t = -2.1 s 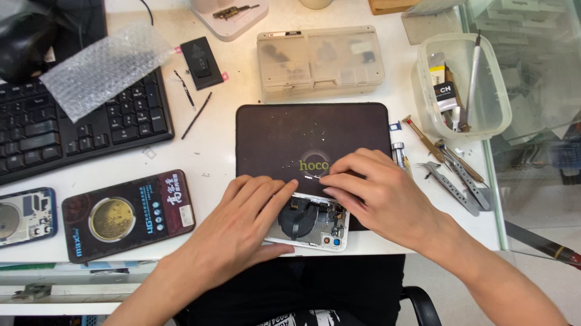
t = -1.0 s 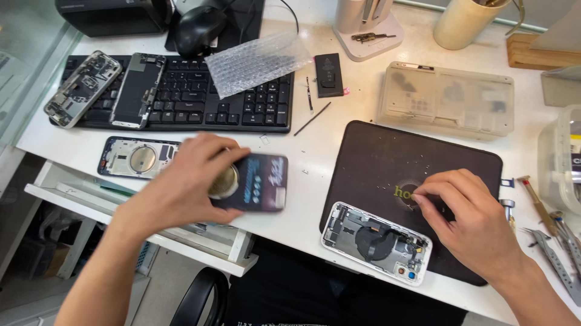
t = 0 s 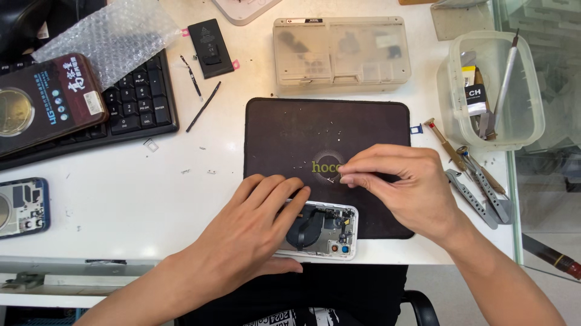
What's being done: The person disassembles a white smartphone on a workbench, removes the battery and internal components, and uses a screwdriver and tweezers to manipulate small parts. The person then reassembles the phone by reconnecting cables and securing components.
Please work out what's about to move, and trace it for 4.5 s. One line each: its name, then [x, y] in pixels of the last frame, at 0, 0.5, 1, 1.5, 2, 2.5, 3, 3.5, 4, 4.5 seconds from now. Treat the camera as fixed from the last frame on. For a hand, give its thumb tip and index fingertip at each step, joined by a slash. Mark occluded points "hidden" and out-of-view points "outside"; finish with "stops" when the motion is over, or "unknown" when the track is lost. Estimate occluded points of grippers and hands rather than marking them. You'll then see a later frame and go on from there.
white smartphone housing: [304, 229] [315, 222] [312, 220] [311, 220] [309, 223] [307, 222] [305, 222] [305, 224] [305, 226] [312, 228]
tiny silver side button: [339, 169] [331, 201] [327, 197] [327, 200] [325, 201] [325, 201] [329, 209] [330, 214] [330, 217] hidden
left hand: [297, 269]/[303, 191] [304, 257]/[309, 196] [304, 257]/[309, 199] [303, 258]/[308, 197] [301, 260]/[308, 202] [302, 258]/[306, 200] [302, 250]/[306, 209] [294, 243]/[308, 219] [291, 239]/[309, 219] [289, 240]/[309, 225]
right hand: [350, 178]/[342, 168] [340, 200]/[332, 192] [334, 200]/[325, 194] [338, 205]/[329, 196] [336, 208]/[328, 198] [341, 211]/[328, 200] [344, 217]/[336, 204] [342, 220]/[335, 205] [349, 230]/[340, 210] [364, 222]/[356, 196]

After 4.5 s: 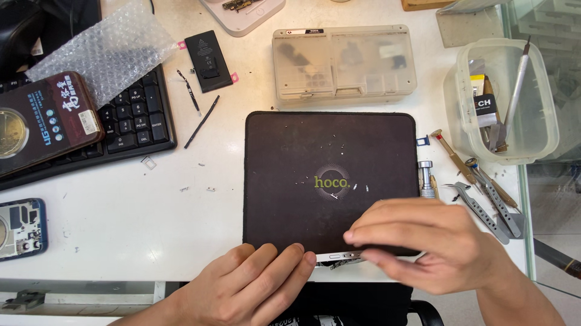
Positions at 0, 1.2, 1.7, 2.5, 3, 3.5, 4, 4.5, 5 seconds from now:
white smartphone housing: [310, 262] [304, 257] [304, 256] [301, 256] [299, 256] [297, 243] [278, 235] [287, 236] [293, 239]
left hand: [286, 270]/[307, 256] [292, 281]/[314, 243] [292, 278]/[312, 241] [294, 268]/[318, 241] [294, 270]/[318, 241] [289, 266]/[311, 228] [268, 254]/[284, 205] [279, 257]/[297, 204] [283, 262]/[303, 204]
right hand: [365, 255]/[357, 231] [338, 213]/[337, 202] [344, 231]/[343, 220] [338, 247]/[335, 236] [340, 252]/[336, 241] [352, 242]/[341, 227] [347, 234]/[348, 227] [352, 230]/[346, 223] [357, 229]/[351, 220]

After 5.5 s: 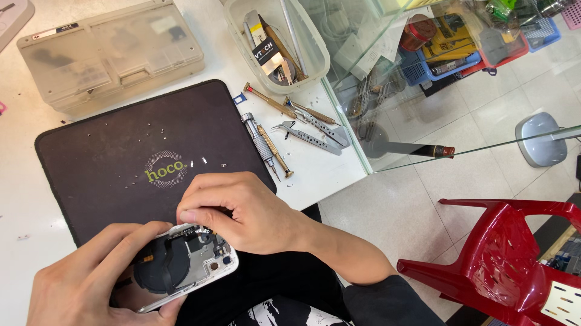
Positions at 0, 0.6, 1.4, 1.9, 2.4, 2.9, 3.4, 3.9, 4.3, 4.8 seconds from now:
white smartphone housing: [169, 265] [166, 252] [153, 271] [154, 264] [154, 262] [150, 263] stops
tiny silver side button: [192, 164] [192, 164] [190, 179] [186, 175] [188, 177] [180, 196] hidden hidden hidden hidden
left hand: [177, 296]/[161, 225] [168, 293]/[152, 220] [159, 312]/[148, 230] [160, 302]/[148, 226] [160, 297]/[150, 223] [159, 304]/[142, 228] [161, 307]/[143, 234] [164, 305]/[140, 234] [164, 304]/[136, 233] [163, 304]/[134, 236]
right hand: [186, 217]/[180, 217] [222, 200]/[208, 194] [189, 180]/[189, 172] [189, 178]/[193, 169] [195, 180]/[201, 172] [197, 194]/[179, 199] [160, 216]/[155, 212] [160, 231]/[150, 223] [152, 232]/[147, 223] [148, 234]/[139, 227]

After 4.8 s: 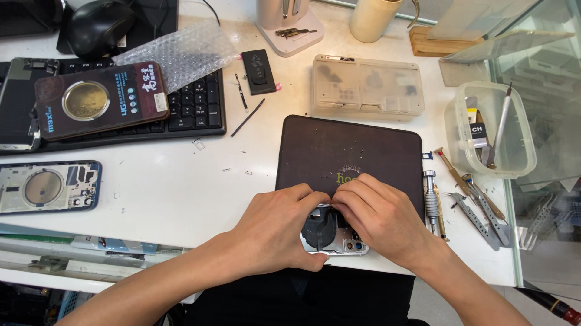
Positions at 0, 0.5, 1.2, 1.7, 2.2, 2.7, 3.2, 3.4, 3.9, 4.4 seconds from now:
left hand: [320, 262]/[320, 204] [318, 263]/[315, 205] [316, 266]/[313, 205] [317, 266]/[316, 207] [315, 266]/[316, 207] [313, 266]/[312, 208] [310, 267]/[308, 209] [312, 267]/[308, 207] [310, 266]/[305, 211] [311, 265]/[311, 207]
right hand: [337, 209]/[340, 200] [333, 207]/[336, 199] [334, 206]/[333, 198] [331, 211]/[333, 199] [335, 213]/[332, 203] [336, 214]/[330, 203] [333, 217]/[327, 207] [331, 216]/[325, 206] [332, 215]/[323, 205] [332, 210]/[327, 199]

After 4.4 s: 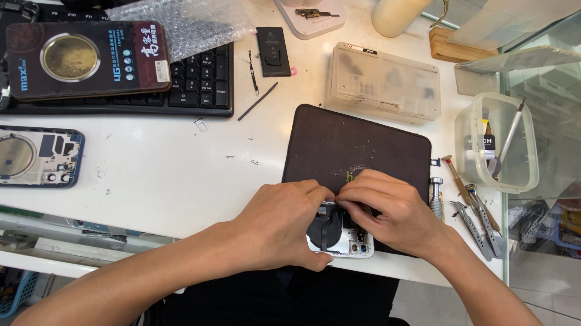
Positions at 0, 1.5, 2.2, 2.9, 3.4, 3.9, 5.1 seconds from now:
white smartphone housing: [324, 229] [324, 224] [326, 225] [329, 229] [332, 229] stops
left hand: [321, 265]/[320, 203] [321, 258]/[328, 201] [319, 257]/[332, 202] [321, 268]/[335, 202] [344, 225]/[349, 214] [341, 242]/[342, 229] [327, 264]/[359, 187]
right hand: [345, 208]/[342, 197] [353, 227]/[354, 216] [362, 228]/[365, 219] [384, 235]/[385, 227] [406, 229]/[410, 222] [422, 225]/[426, 218] [359, 233]/[363, 222]

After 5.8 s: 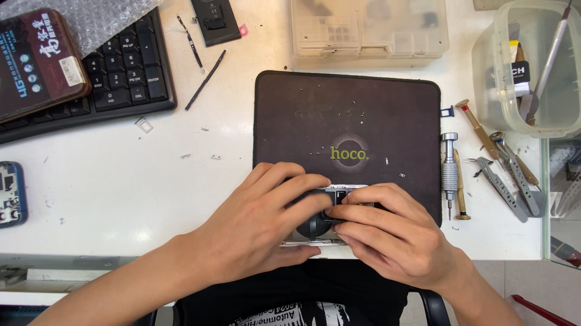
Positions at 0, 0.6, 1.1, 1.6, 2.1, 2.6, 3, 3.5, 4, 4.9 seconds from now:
left hand: [315, 257]/[325, 207] [315, 262]/[323, 197] [290, 241]/[296, 228] [314, 258]/[337, 178] [313, 256]/[321, 182] [312, 253]/[324, 184] [314, 254]/[319, 182] [310, 259]/[314, 182] [308, 263]/[308, 187] [310, 265]/[309, 188]
right hand: [338, 235]/[338, 223] [358, 216]/[362, 205] [367, 205]/[369, 197] [364, 202]/[368, 194] [372, 218]/[379, 208] [350, 200]/[345, 183] [346, 202]/[339, 183] [332, 195]/[330, 181] [329, 189]/[325, 177] [333, 193]/[324, 181]

